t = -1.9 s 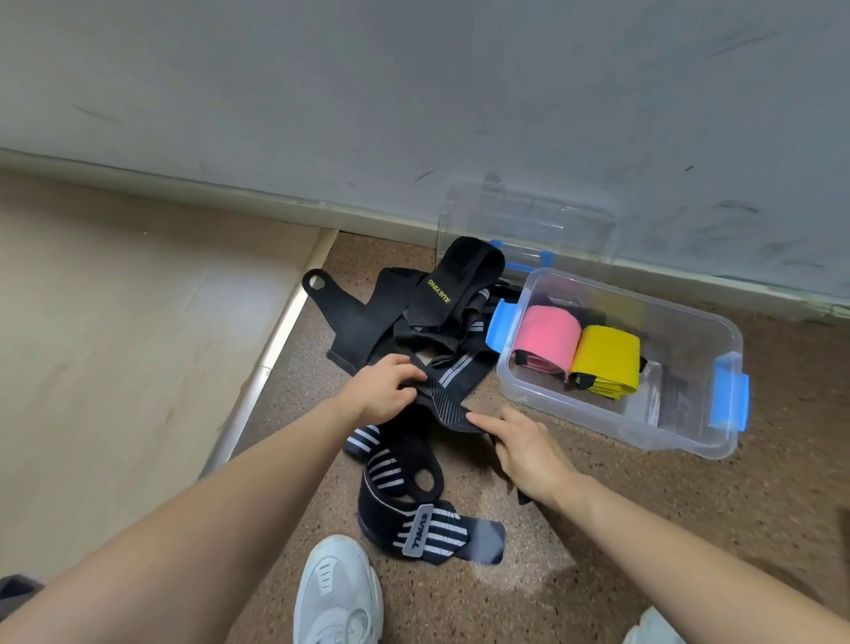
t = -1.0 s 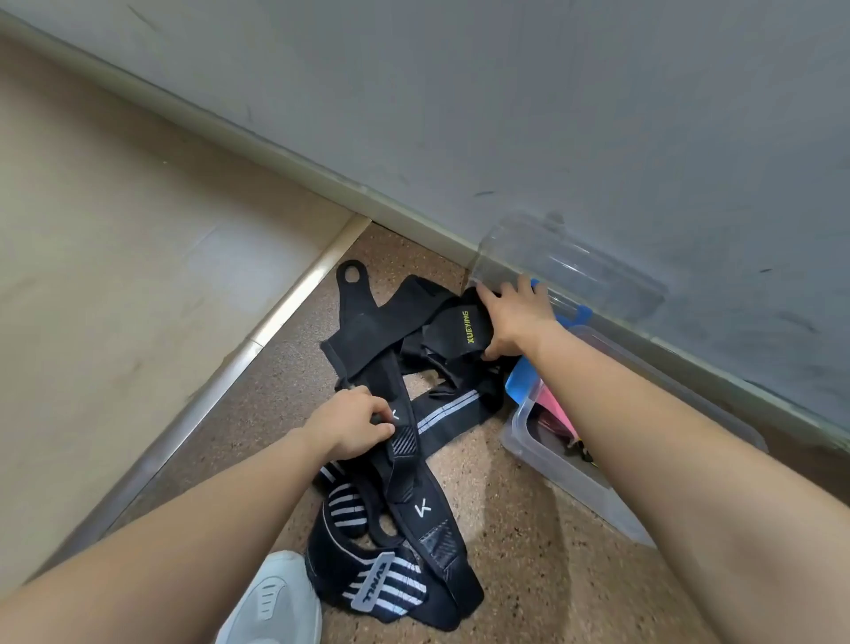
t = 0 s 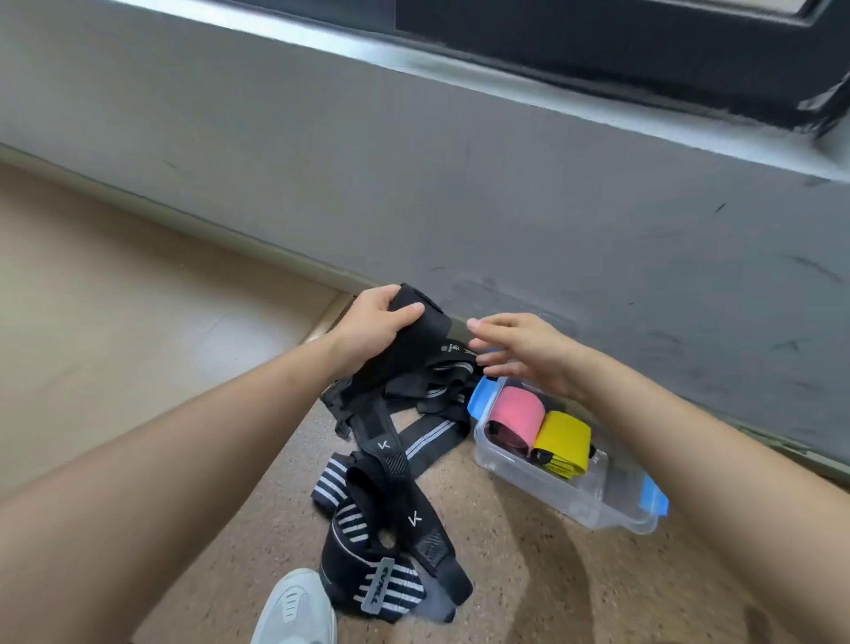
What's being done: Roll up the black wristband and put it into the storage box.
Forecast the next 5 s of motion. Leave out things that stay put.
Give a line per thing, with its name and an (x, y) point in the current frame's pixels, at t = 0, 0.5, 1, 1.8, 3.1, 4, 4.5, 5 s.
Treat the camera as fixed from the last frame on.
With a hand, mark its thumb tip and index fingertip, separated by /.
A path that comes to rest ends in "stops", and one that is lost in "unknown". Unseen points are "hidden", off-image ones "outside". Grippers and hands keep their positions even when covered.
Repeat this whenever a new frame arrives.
black wristband with yellow XUEYING lettering: (405, 340) (468, 434) (513, 477) (499, 454) (510, 571) (528, 543) (624, 497) (731, 514)
black wristband with yellow XUEYING lettering: (376, 370) (376, 370) (400, 371) (364, 361) (439, 551) (449, 526) (492, 500) (476, 445)
black wrist wrap with gray double stripe: (430, 438) (430, 438) (430, 438) (430, 438) (430, 438) (437, 455) (510, 534) (510, 534)
left hand: (418, 310)/(423, 313) (451, 454)/(473, 443) (398, 402)/(398, 391) (370, 323)/(370, 329) (463, 519)/(435, 501) (456, 439)/(447, 425) (563, 428)/(542, 436) (513, 334)/(490, 353)
right hand: (468, 323)/(469, 337) (484, 378)/(473, 390) (520, 455)/(507, 439) (505, 434)/(496, 413) (501, 557)/(494, 538) (520, 496)/(517, 491) (623, 453)/(608, 411) (721, 439)/(697, 391)

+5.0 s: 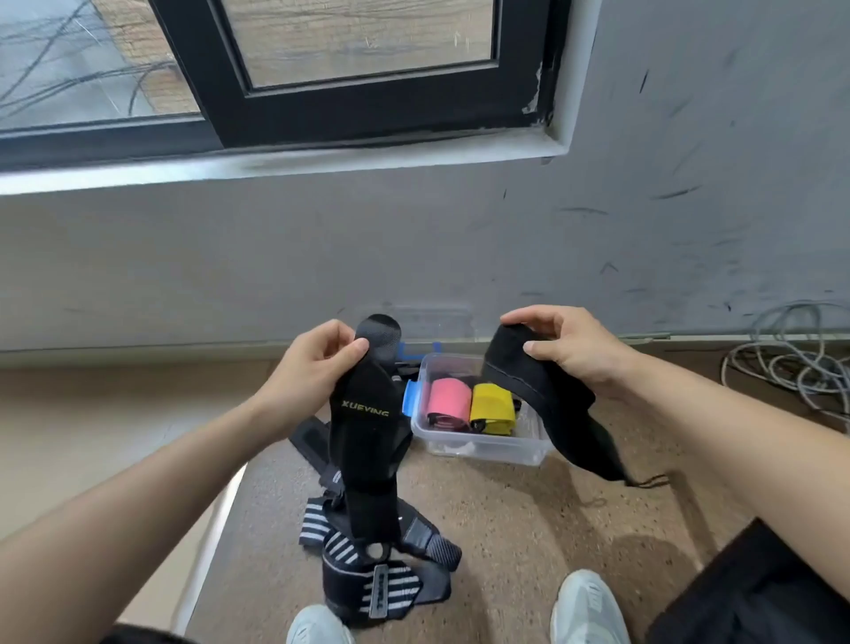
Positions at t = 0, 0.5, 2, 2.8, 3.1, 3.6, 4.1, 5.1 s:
black wristband with yellow XUEYING lettering: (551, 398) (490, 339) (512, 420) (519, 446) (458, 440) (461, 421) (482, 403) (459, 435)
black wristband with yellow XUEYING lettering: (368, 425) (411, 380) (444, 425) (413, 449) (408, 450) (397, 408) (414, 378) (403, 345)
left hand: (364, 340)/(352, 359) (386, 325)/(385, 332) (432, 343)/(443, 344) (431, 391)/(428, 392) (423, 368)/(420, 372) (396, 311)/(423, 319) (384, 314)/(402, 312) (369, 302)/(392, 300)
right hand: (534, 353)/(506, 328) (517, 334)/(492, 304) (464, 369)/(477, 364) (471, 382)/(464, 377) (457, 410)/(453, 400) (443, 386)/(432, 389) (472, 337)/(457, 344) (426, 378)/(460, 361)

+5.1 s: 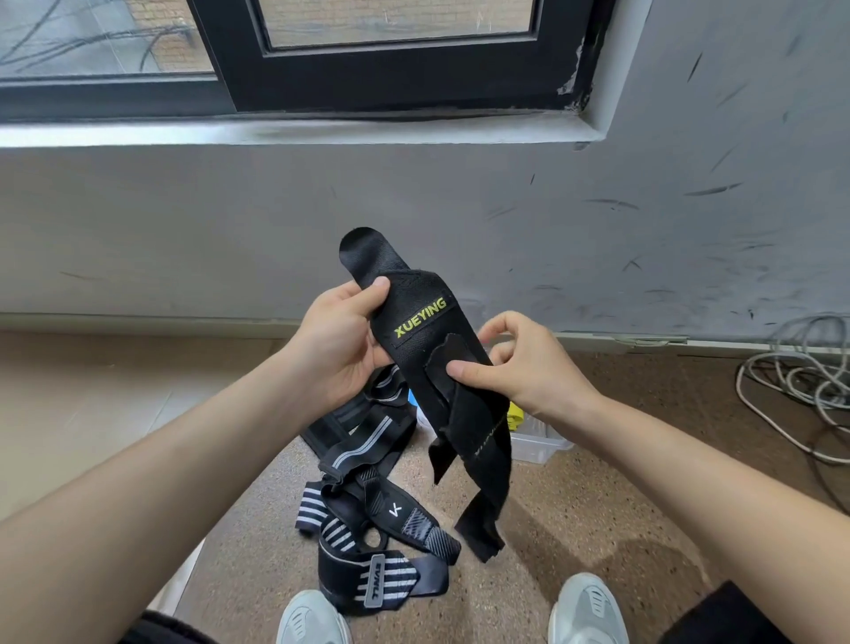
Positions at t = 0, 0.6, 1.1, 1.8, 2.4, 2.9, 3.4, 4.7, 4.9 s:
black wristband with yellow XUEYING lettering: (478, 432) (467, 431) (450, 437) (484, 457) (480, 454) (457, 443) (459, 432) (473, 407) (467, 401)
black wristband with yellow XUEYING lettering: (422, 332) (425, 325) (443, 354) (469, 361) (464, 356) (449, 352) (456, 341) (461, 315) (448, 318)
left hand: (389, 283)/(414, 282) (399, 274)/(420, 274) (434, 301)/(453, 298) (473, 311)/(467, 267) (463, 301)/(466, 301) (452, 311)/(455, 315) (448, 319)/(448, 304) (459, 322)/(463, 281) (451, 313)/(452, 290)
right hand: (446, 368)/(481, 352) (444, 349)/(453, 392) (468, 328)/(464, 313) (480, 315)/(475, 310) (482, 315)/(483, 309) (461, 346)/(450, 293) (468, 321)/(469, 312) (478, 303)/(471, 294) (475, 326)/(477, 253)

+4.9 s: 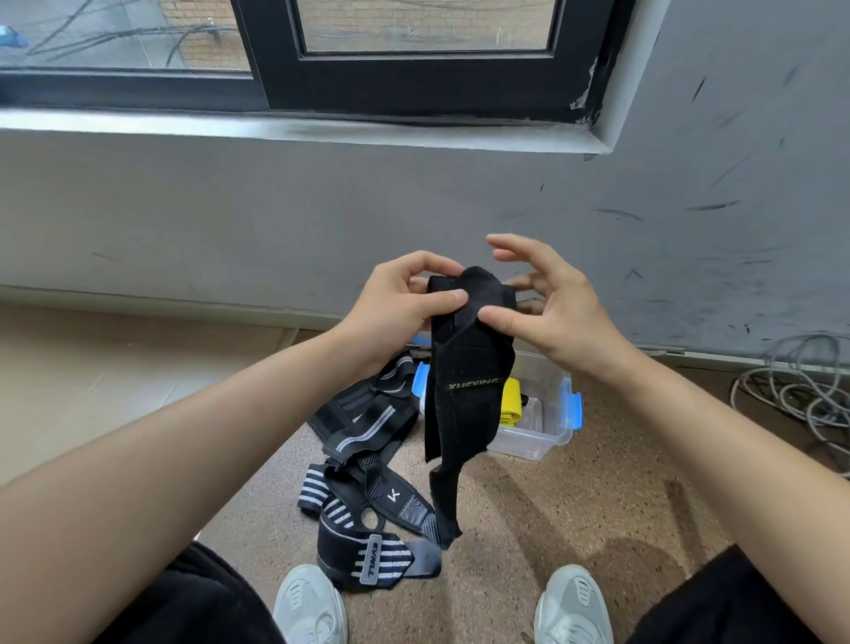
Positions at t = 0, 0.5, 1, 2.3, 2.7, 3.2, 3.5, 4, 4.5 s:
black wristband with yellow XUEYING lettering: (471, 378) (474, 350) (481, 351) (474, 331) (476, 322) (493, 300) (483, 315) (471, 289) (518, 293)
black wristband with yellow XUEYING lettering: (458, 303) (490, 301) (485, 298) (478, 292) (476, 290) (496, 287) (488, 296) (471, 279) (519, 284)
left hand: (461, 298)/(463, 278) (469, 283)/(466, 257) (475, 306)/(486, 269) (479, 307)/(479, 268) (473, 269)/(474, 266) (479, 278)/(481, 251) (490, 333)/(503, 263) (482, 288)/(473, 243) (502, 295)/(501, 237)
right hand: (483, 310)/(488, 245) (480, 317)/(483, 278) (499, 276)/(486, 286) (491, 289)/(490, 264) (476, 329)/(502, 240) (492, 321)/(504, 256) (507, 284)/(495, 269) (500, 310)/(509, 262) (497, 305)/(516, 244)

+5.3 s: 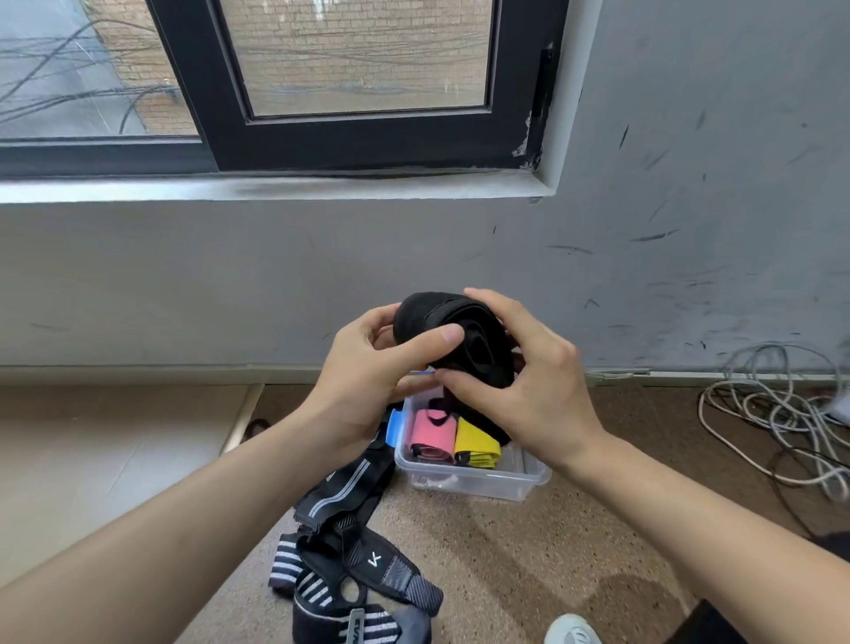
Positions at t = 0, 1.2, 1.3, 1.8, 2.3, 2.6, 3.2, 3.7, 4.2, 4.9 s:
black wristband with yellow XUEYING lettering: (458, 345) (456, 349) (452, 348) (453, 362) (451, 347) (450, 348) (457, 336) (465, 379) (491, 380) (502, 410)
black wristband with yellow XUEYING lettering: (458, 341) (456, 338) (452, 338) (446, 346) (449, 336) (447, 340) (457, 336) (465, 379) (491, 380) (502, 410)
left hand: (452, 338)/(436, 313) (439, 302)/(436, 296) (438, 326)/(438, 298) (453, 374)/(439, 314) (448, 348)/(425, 303) (446, 373)/(437, 311) (451, 344)/(428, 287) (453, 394)/(451, 342) (472, 391)/(487, 324) (478, 445)/(480, 422)
right hand: (443, 368)/(467, 292) (473, 347)/(475, 300) (475, 349)/(472, 300) (474, 334)/(471, 310) (471, 355)/(479, 292) (480, 337)/(472, 287) (478, 362)/(488, 317) (483, 390)/(465, 338) (502, 388)/(495, 343) (496, 419)/(500, 383)

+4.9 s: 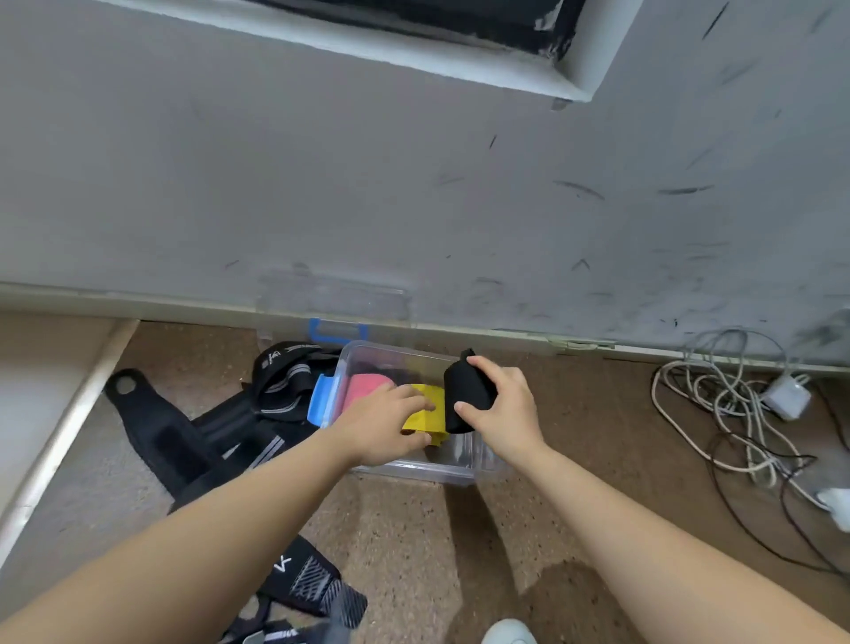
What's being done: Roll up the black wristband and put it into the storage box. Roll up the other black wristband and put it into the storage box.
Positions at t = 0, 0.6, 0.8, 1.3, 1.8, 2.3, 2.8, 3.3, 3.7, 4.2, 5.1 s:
black wristband with yellow XUEYING lettering: (466, 392) (455, 405) (456, 405) (461, 415) stops
black wristband with yellow XUEYING lettering: (466, 392) (455, 405) (456, 405) (461, 415) stops
black wrist wrap with gray double stripe: (263, 451) (263, 451) (263, 451) (263, 451) (263, 451) (263, 451) (263, 451) (263, 451) (263, 451) (263, 451) (375, 516)
black wrist strap with white K logo: (290, 568) (290, 568) (290, 568) (290, 568) (290, 568) (290, 568) (290, 568) (290, 568) (290, 568) (284, 568) (318, 588)
left hand: (431, 435)/(434, 402) (437, 448)/(434, 403) (435, 447)/(425, 410) (432, 443)/(423, 408) (432, 445)/(420, 413) (435, 448)/(420, 412) (432, 449)/(416, 416) (375, 443)/(370, 445) (244, 516)/(242, 502) (214, 527)/(219, 526) (245, 558)/(265, 496)
right hand: (457, 404)/(467, 357) (448, 415)/(465, 377) (444, 424)/(459, 390) (470, 445)/(448, 408) (452, 442)/(451, 418) (445, 446)/(448, 436) (462, 450)/(450, 433) (469, 451)/(470, 454) (340, 548)/(346, 540) (299, 572)/(301, 540) (368, 512)/(395, 508)

